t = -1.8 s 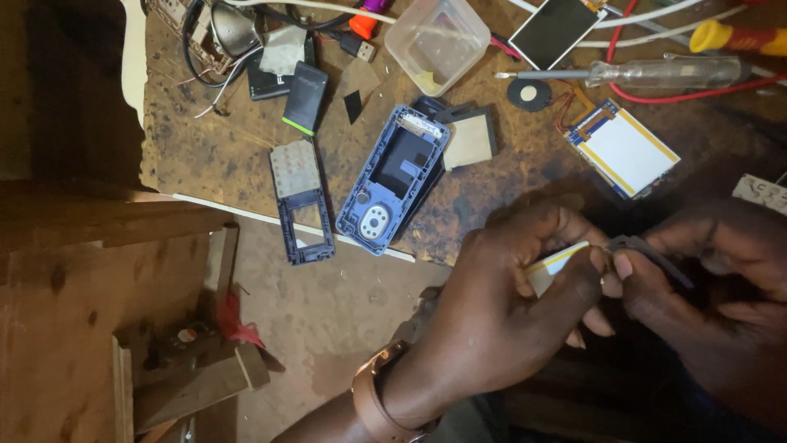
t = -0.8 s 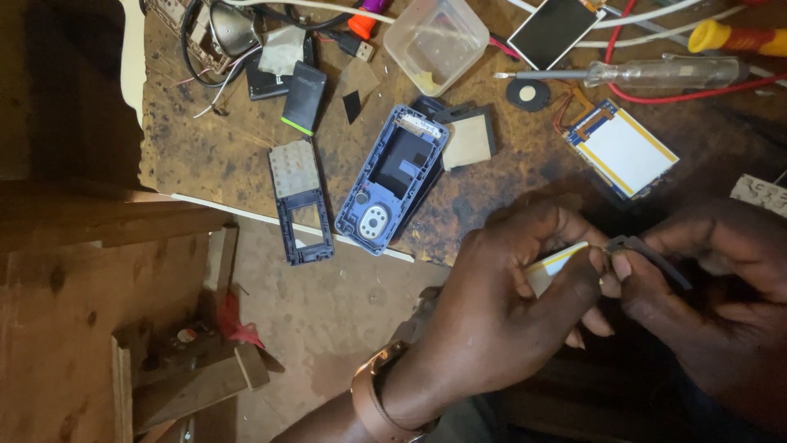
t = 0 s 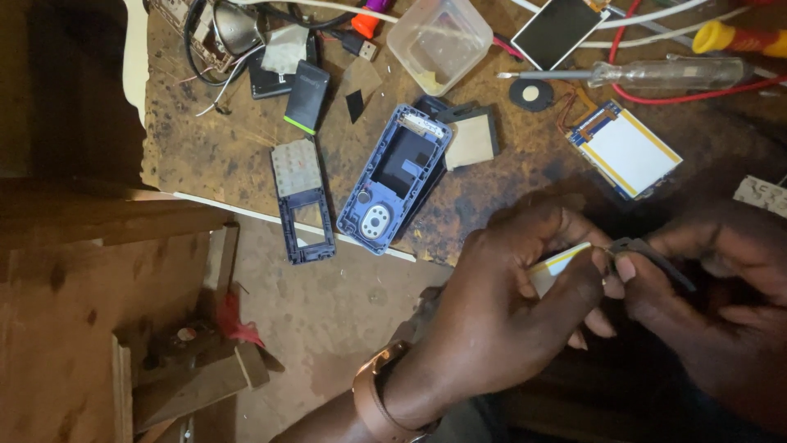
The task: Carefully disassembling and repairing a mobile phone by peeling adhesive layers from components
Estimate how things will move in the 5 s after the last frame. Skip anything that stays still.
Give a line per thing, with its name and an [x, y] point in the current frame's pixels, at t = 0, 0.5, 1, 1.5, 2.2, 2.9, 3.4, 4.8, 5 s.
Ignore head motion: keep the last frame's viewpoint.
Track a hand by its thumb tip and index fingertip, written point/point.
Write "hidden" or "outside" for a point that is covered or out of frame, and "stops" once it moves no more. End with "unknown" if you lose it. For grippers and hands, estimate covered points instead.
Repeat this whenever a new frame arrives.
thin dark razor blade: [655, 261] [655, 262] [652, 257] [657, 255] [655, 255] [655, 259] [654, 247] [640, 247] [642, 247]
right hand: [617, 264]/[627, 270] [613, 270]/[632, 276] [617, 262]/[627, 282] [615, 262]/[636, 277] [617, 260]/[629, 275] [617, 260]/[627, 279] [643, 264]/[651, 243] [630, 256]/[621, 247] [631, 252]/[624, 245]

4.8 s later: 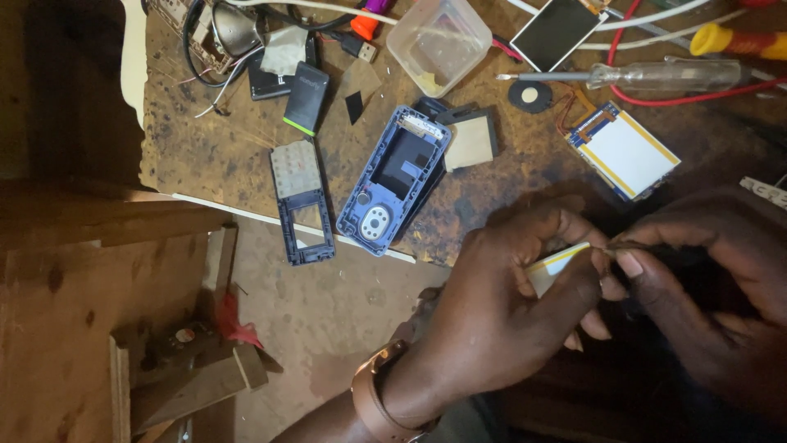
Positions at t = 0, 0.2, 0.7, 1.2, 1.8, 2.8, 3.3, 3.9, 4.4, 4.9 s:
right hand: [630, 256]/[621, 248] [630, 252]/[623, 246] [629, 253]/[619, 248] [632, 260]/[625, 247] [630, 259]/[622, 257] [629, 255]/[622, 251] [630, 254]/[621, 252] [631, 264]/[623, 265] [633, 263]/[624, 266] [632, 263]/[625, 258]

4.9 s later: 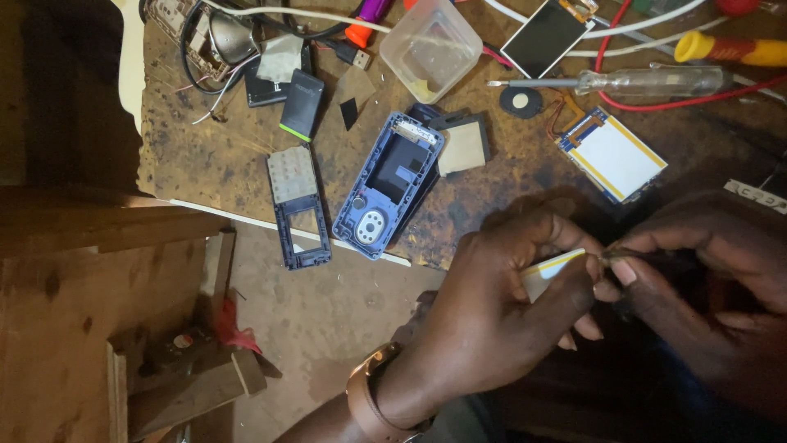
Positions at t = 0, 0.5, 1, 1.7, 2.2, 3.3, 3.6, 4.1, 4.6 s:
small LCD screen with white back and yellow edges: [551, 274] [552, 271] [520, 253] [602, 251] [604, 250] [606, 250] [607, 247] [611, 252] [612, 250]
thin dark razor blade: [635, 253] [652, 255] [641, 270] [625, 291] [617, 294] stops
left hand: [603, 261]/[601, 271] [601, 257]/[602, 268] [542, 275]/[533, 206] [609, 278]/[623, 202] [605, 274]/[625, 212] [600, 270]/[628, 214] [615, 265]/[632, 212] [616, 265]/[640, 220] [619, 263]/[642, 220]
right hand: [621, 264]/[615, 259] [648, 270]/[641, 255] [680, 223]/[671, 220] [649, 304]/[622, 278] [638, 297]/[617, 279] [634, 292]/[614, 284] [640, 291]/[610, 281] [633, 297]/[612, 288] [637, 290]/[612, 283]

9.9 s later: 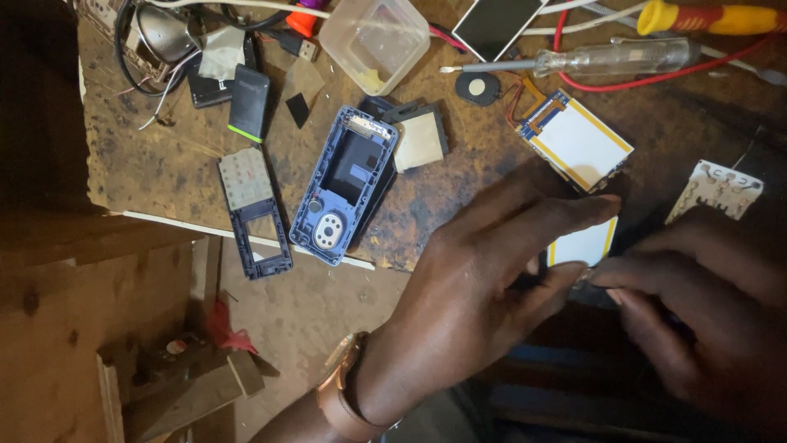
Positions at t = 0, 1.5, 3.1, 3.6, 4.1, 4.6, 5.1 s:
small LCD screen with white back and yellow edges: [582, 242] [554, 264] [589, 265] stops
thin dark razor blade: [598, 288] outside hidden hidden hidden hidden hidden
black tweezers: hidden [742, 198] [706, 298] [705, 298] [704, 299] [696, 294] [696, 288]
left hand: [589, 254]/[612, 207] [562, 288]/[574, 239] [596, 286]/[618, 231] stops
right hand: [618, 287]/[590, 276] [655, 318]/[665, 314] [647, 298]/[633, 287] unknown

